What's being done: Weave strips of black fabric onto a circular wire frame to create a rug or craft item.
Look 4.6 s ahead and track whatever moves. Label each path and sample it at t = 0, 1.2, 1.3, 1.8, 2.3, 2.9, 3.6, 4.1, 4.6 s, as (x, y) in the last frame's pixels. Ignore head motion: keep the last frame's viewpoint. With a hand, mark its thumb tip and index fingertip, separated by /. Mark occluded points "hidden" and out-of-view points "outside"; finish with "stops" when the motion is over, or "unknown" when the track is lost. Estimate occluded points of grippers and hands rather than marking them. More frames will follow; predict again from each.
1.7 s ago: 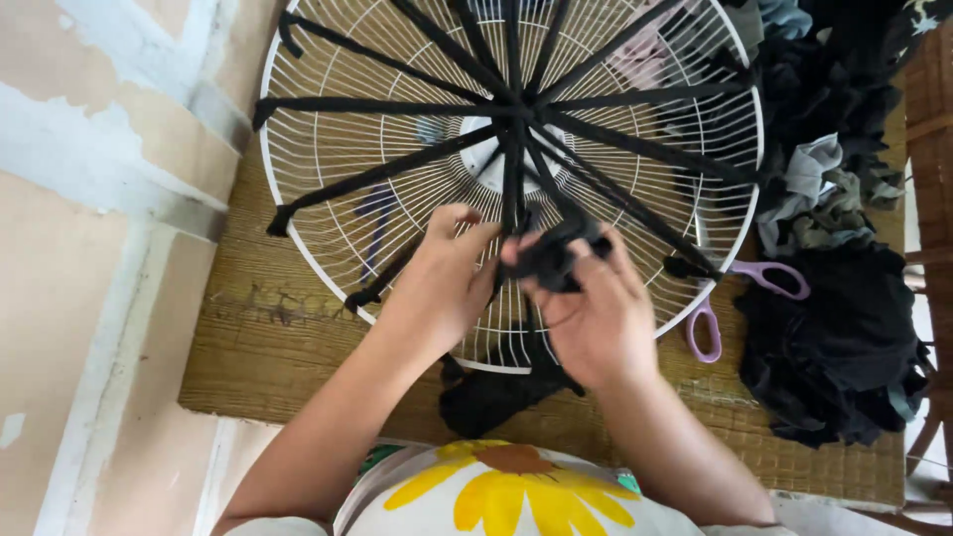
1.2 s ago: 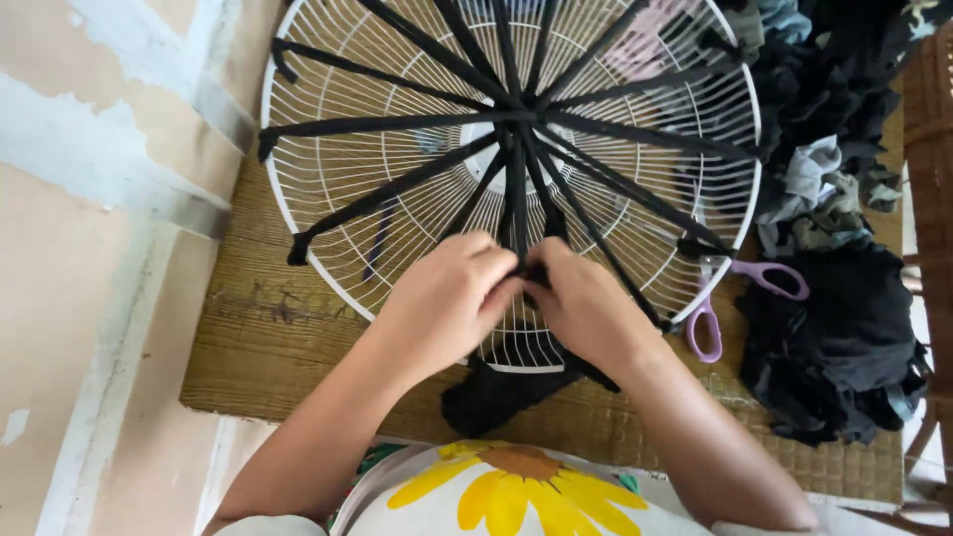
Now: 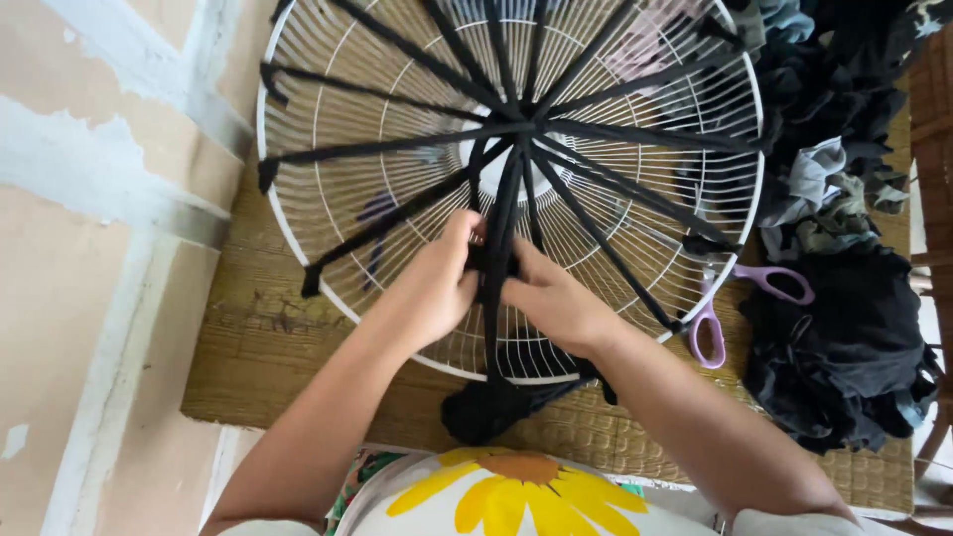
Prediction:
bundled black fabric strip: (493, 261) (490, 277) (489, 280) (497, 271) (493, 251) (500, 235) (493, 264) (672, 128) (669, 104)
left hand: (474, 272)/(474, 234) (489, 267)/(477, 194) (482, 258)/(473, 197) (481, 259)/(481, 215) (470, 251)/(469, 220) (481, 272)/(488, 249) (470, 239)/(466, 232) (466, 240)/(459, 225) (395, 201)/(420, 188)
right hand: (498, 290)/(477, 235) (503, 251)/(503, 232) (519, 236)/(543, 212) (520, 232)/(496, 202) (502, 231)/(516, 228) (506, 248)/(485, 194) (492, 318)/(505, 237) (721, 103)/(676, 87) (656, 115)/(687, 92)

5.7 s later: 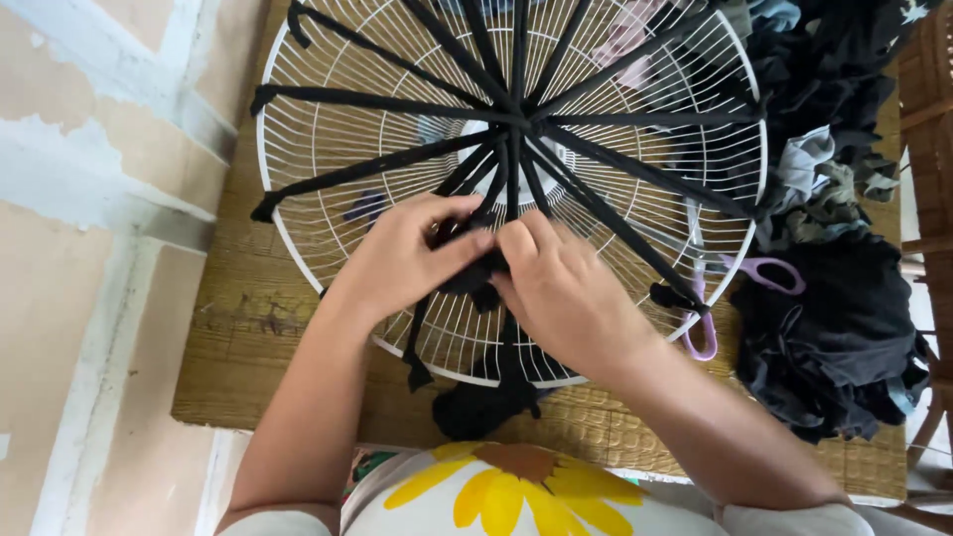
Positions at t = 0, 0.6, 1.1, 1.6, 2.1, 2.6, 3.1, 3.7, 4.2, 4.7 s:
bundled black fabric strip: (476, 268) (521, 275) (587, 217) (534, 303) (521, 282) (593, 234) (725, 146) (544, 255) (540, 270) (564, 298)
left hand: (473, 230)/(473, 210) (492, 269)/(493, 199) (438, 212)/(455, 192) (499, 304)/(497, 273) (511, 298)/(520, 263) (434, 229)/(443, 205) (387, 197)/(421, 166) (533, 292)/(533, 260) (520, 319)/(548, 271) (436, 234)/(461, 206)
right hand: (490, 296)/(505, 245) (525, 255)/(529, 198) (600, 178)/(609, 148) (586, 252)/(562, 232) (535, 297)/(520, 245) (596, 226)/(553, 203) (708, 148)/(699, 125) (556, 273)/(553, 208) (550, 291)/(532, 241) (552, 276)/(546, 249)

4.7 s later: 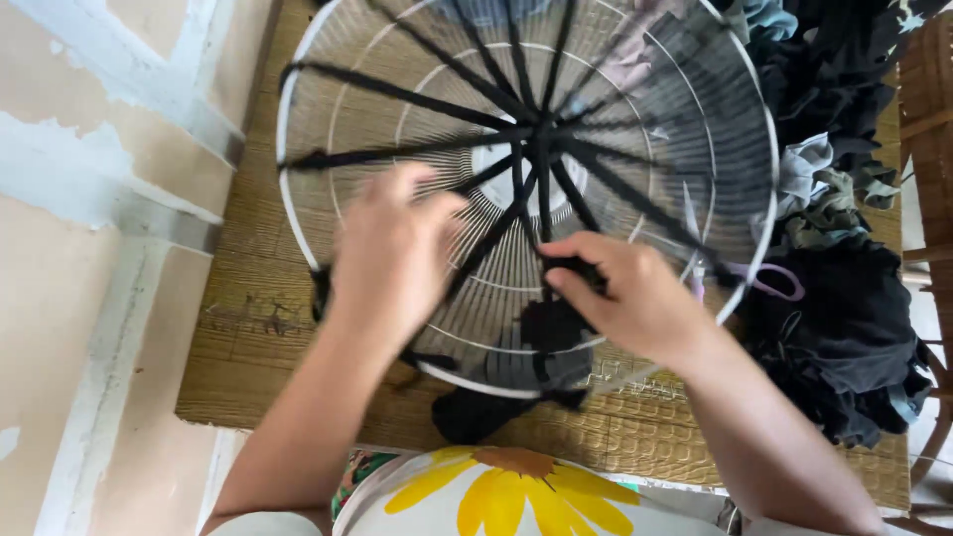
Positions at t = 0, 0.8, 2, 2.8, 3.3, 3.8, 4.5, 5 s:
round white wire frame with black fabric spokes: (532, 143) (549, 171) (533, 169) (550, 177) (555, 179) (553, 178) (559, 177) (549, 173)
bundled black fabric strip: (566, 298) (571, 293) (609, 282) (591, 304) (570, 327) (583, 315) (566, 336) (595, 293)
left hand: (441, 234)/(465, 207) (530, 301)/(521, 244) (488, 260)/(487, 235) (497, 272)/(522, 242) (512, 160)/(526, 155) (532, 163)/(532, 159) (564, 342)/(544, 326) (527, 318)/(550, 286)
right hand: (554, 277)/(548, 249) (564, 280)/(567, 262) (594, 291)/(588, 257) (593, 320)/(586, 254) (580, 338)/(576, 326) (575, 339)/(569, 315) (604, 344)/(582, 302) (628, 307)/(613, 258)

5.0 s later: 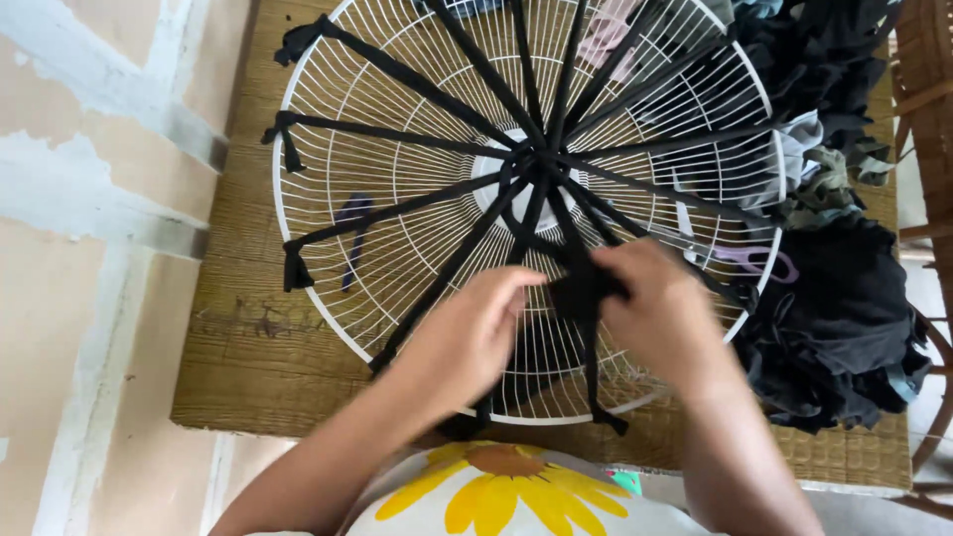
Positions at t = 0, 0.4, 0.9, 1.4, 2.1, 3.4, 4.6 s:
round white wire frame with black fabric spokes: (532, 170) (533, 171) (545, 185) (519, 165) (528, 167) (534, 175) (545, 162)
bundled black fabric strip: (584, 289) (610, 273) (687, 193) (588, 231) (510, 327) (689, 252) (653, 265)
left hand: (514, 316)/(536, 284) (483, 242)/(484, 206) (417, 169)/(439, 153) (430, 247)/(453, 216) (472, 328)/(488, 315) (444, 263)/(471, 240) (514, 244)/(485, 239)
right hand: (618, 303)/(601, 253) (634, 252)/(610, 233) (684, 191)/(684, 167) (598, 234)/(589, 191) (556, 308)/(545, 284) (700, 223)/(688, 224) (645, 272)/(629, 262)

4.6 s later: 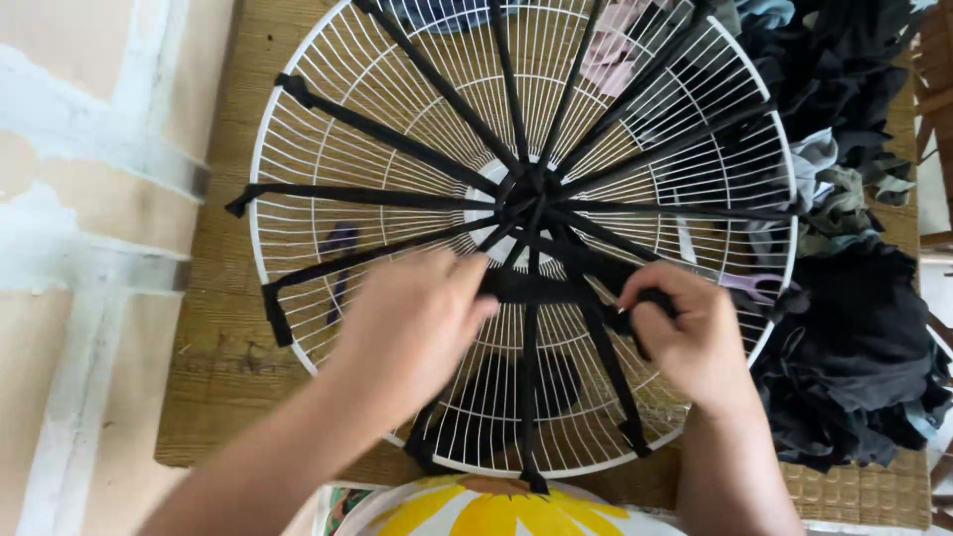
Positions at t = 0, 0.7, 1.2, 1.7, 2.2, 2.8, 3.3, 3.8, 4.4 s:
bundled black fabric strip: (643, 304) (614, 320) (585, 333) (585, 317) (519, 364) (562, 330) (545, 326) (639, 300) (492, 378)
left hand: (493, 289)/(463, 283) (474, 213)/(489, 207) (518, 178)/(507, 201) (508, 320)/(503, 278) (507, 386)/(516, 334) (522, 394)/(495, 328) (466, 274)/(471, 220) (483, 283)/(481, 229) (481, 354)/(490, 291)
right hand: (636, 311)/(619, 300) (644, 314)/(619, 302) (583, 339)/(565, 314) (585, 322)/(578, 297) (534, 377)/(522, 339) (575, 337)/(564, 305) (572, 319)/(554, 285) (644, 297)/(638, 270) (512, 381)/(500, 326)

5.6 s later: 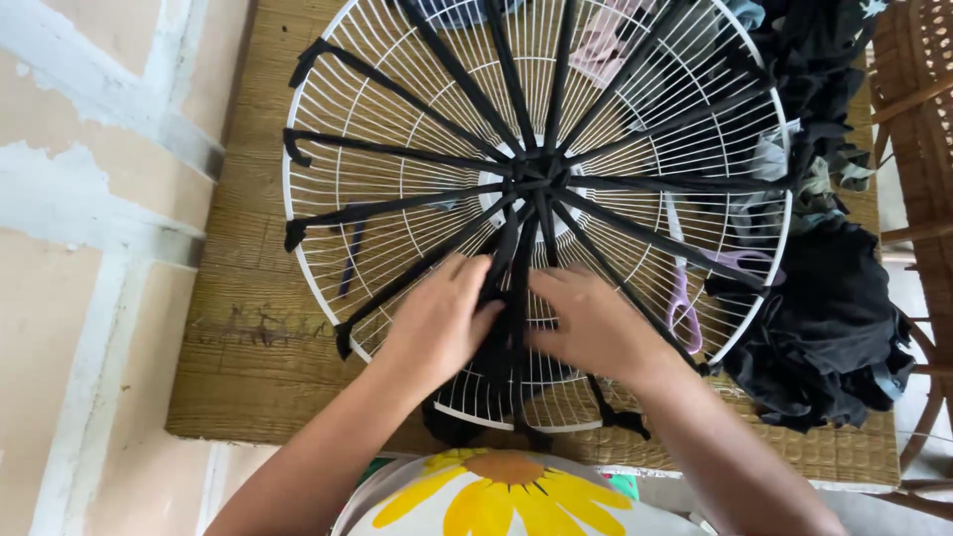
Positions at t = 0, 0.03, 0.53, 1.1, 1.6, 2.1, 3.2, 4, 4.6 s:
round white wire frame with black fabric spokes: (536, 177) (537, 177) (540, 170) (541, 167) (532, 160) (543, 161) (519, 154) (548, 178) (552, 184)
bundled black fabric strip: (499, 325) (502, 325) (569, 276) (547, 275) (661, 242) (478, 276) (549, 265) (603, 283) (489, 328)
left hand: (484, 304)/(483, 263) (493, 308)/(487, 261) (507, 317)/(511, 244) (483, 273)/(464, 248) (422, 207)/(420, 206) (490, 301)/(494, 212) (475, 212)/(465, 183) (515, 253)/(507, 204) (473, 301)/(489, 285)
right hand: (534, 329)/(520, 285) (525, 336)/(516, 287) (591, 279)/(586, 259) (543, 284)/(541, 249) (675, 214)/(668, 209) (520, 307)/(501, 275) (563, 271)/(535, 240) (616, 259)/(598, 232) (552, 309)/(543, 294)

